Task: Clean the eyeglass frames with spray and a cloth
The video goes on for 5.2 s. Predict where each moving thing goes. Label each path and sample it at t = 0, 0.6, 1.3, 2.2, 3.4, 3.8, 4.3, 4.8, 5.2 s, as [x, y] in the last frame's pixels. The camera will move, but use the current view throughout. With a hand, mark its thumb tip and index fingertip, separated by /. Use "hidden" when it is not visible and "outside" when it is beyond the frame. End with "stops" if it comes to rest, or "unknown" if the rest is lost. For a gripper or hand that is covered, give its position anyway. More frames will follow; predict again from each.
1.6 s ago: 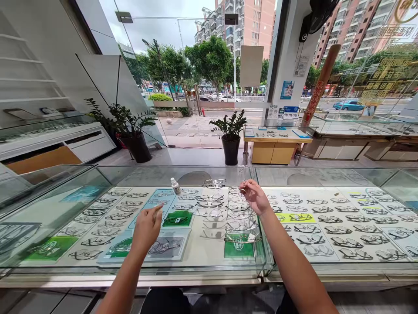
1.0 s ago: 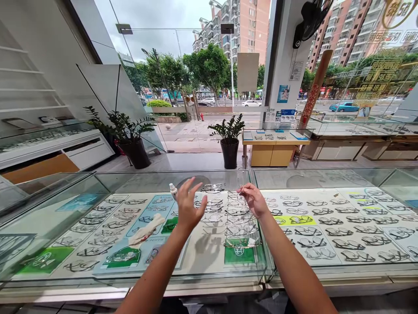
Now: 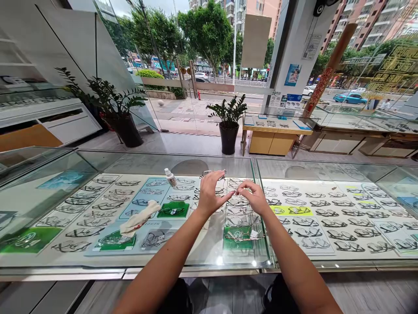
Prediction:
left hand: [233, 190]/[226, 173] [228, 184]/[216, 173] [225, 181]/[211, 174] [226, 181]/[212, 176] [226, 182]/[213, 173] [226, 181]/[215, 172] [227, 182]/[216, 172] [231, 190]/[229, 174] [231, 192]/[232, 175]
right hand: [238, 189]/[238, 194] [244, 187]/[250, 176] [238, 186]/[248, 177] [238, 186]/[247, 178] [237, 185]/[247, 178] [248, 179]/[247, 180] [248, 179]/[247, 179] [242, 185]/[239, 189] [236, 191]/[236, 194]

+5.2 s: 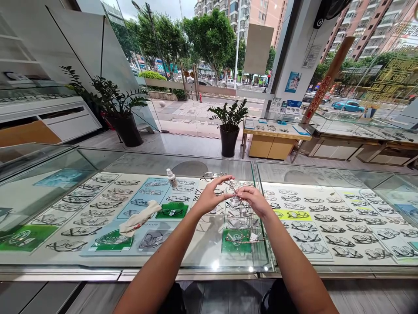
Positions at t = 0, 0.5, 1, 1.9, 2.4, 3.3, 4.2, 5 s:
thin light metal eyeglasses: [234, 190] [235, 185] [233, 182] [216, 178] [216, 174] stops
dark-rimmed eyeglasses: [212, 176] [212, 176] [212, 176] [216, 179] [217, 181] [221, 177] [237, 187] [239, 189]
left hand: [233, 194]/[233, 177] [234, 190]/[234, 193] [235, 189]/[235, 190] [213, 184]/[214, 185] [210, 185]/[211, 186] [217, 175]/[215, 175] [234, 187]/[232, 189] [238, 191]/[235, 192]
right hand: [238, 193]/[238, 196] [239, 188]/[238, 190] [237, 190]/[234, 187] [251, 183]/[259, 195] [249, 183]/[257, 195] [248, 183]/[257, 195] [238, 191]/[243, 190] [240, 189]/[243, 188]

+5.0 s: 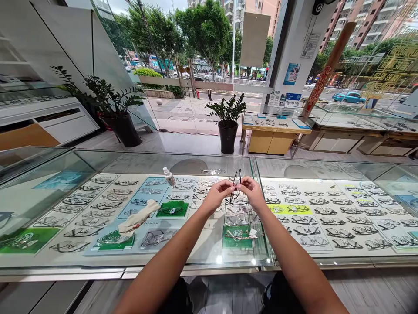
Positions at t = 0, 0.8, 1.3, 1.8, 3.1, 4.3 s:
small spray bottle: [169, 177] [169, 177] [169, 177] [169, 177] [169, 177] [181, 172]
dark-rimmed eyeglasses: [235, 186] [219, 175] [226, 176] [232, 179] [237, 179] [243, 178]
left hand: [236, 188]/[233, 189] [219, 175]/[217, 176] [227, 181]/[226, 181] [230, 184]/[229, 185] [221, 179]/[227, 180] [185, 167]/[191, 173]
right hand: [237, 185]/[241, 184] [244, 181]/[247, 181] [232, 192]/[228, 180] [240, 185]/[242, 170] [237, 186]/[234, 186] [241, 183]/[239, 187]

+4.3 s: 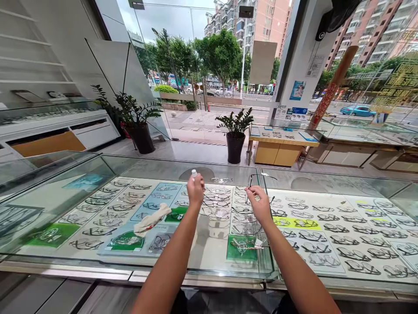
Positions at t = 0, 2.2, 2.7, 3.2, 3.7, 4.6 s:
beige cleaning cloth: [152, 220] [152, 220] [152, 220] [140, 221] [176, 209] [243, 188]
small spray bottle: [194, 178] hidden [184, 183] stops

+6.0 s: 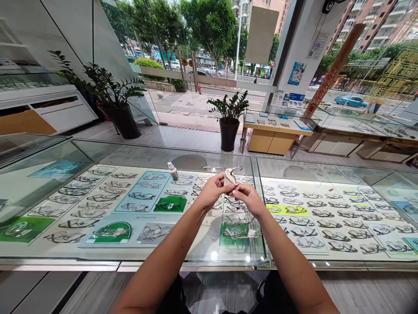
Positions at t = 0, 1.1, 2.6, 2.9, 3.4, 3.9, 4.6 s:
beige cleaning cloth: [229, 179] [227, 182] [241, 196] [241, 194] [236, 193] [236, 195] [233, 193]
dark-rimmed eyeglasses: [233, 177] [230, 185] [243, 181] [243, 177] stops
left hand: [236, 185]/[233, 181] [232, 178]/[231, 182] [243, 187]/[245, 193] [247, 196]/[247, 189] [244, 188]/[244, 185] stops
right hand: [232, 192]/[232, 196] [231, 193]/[227, 196] [248, 179]/[244, 181] [245, 181]/[241, 183] [242, 180]/[237, 179] [243, 181]/[240, 181] [242, 183]/[243, 183]

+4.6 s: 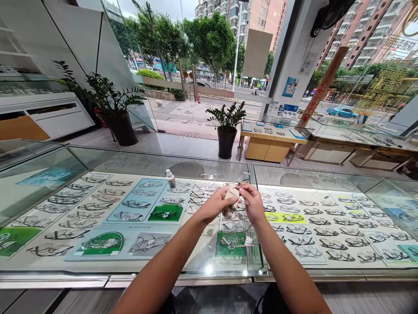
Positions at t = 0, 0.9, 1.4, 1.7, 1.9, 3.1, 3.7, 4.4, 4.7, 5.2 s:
beige cleaning cloth: [231, 200] [233, 201] [190, 197] [142, 220] [130, 236] [126, 238] stops
dark-rimmed eyeglasses: [241, 184] [242, 185] [244, 188] [242, 187] [239, 195] [228, 209] [227, 211] [230, 207] [229, 204] [232, 187]
left hand: [240, 195]/[240, 193] [233, 185]/[236, 192] [187, 187]/[188, 179] [145, 204]/[136, 196] [132, 213]/[121, 210] [215, 213]/[200, 199] [223, 216]/[204, 202] [222, 208]/[210, 195] [224, 208]/[209, 195] [226, 193]/[212, 181]
right hand: [240, 190]/[240, 190] [241, 188]/[242, 187] [248, 187]/[248, 188] [246, 189]/[246, 190] [245, 194]/[244, 196] [245, 219]/[256, 201] [240, 217]/[253, 201] [242, 214]/[254, 200] [242, 209]/[252, 196] [245, 196]/[255, 183]

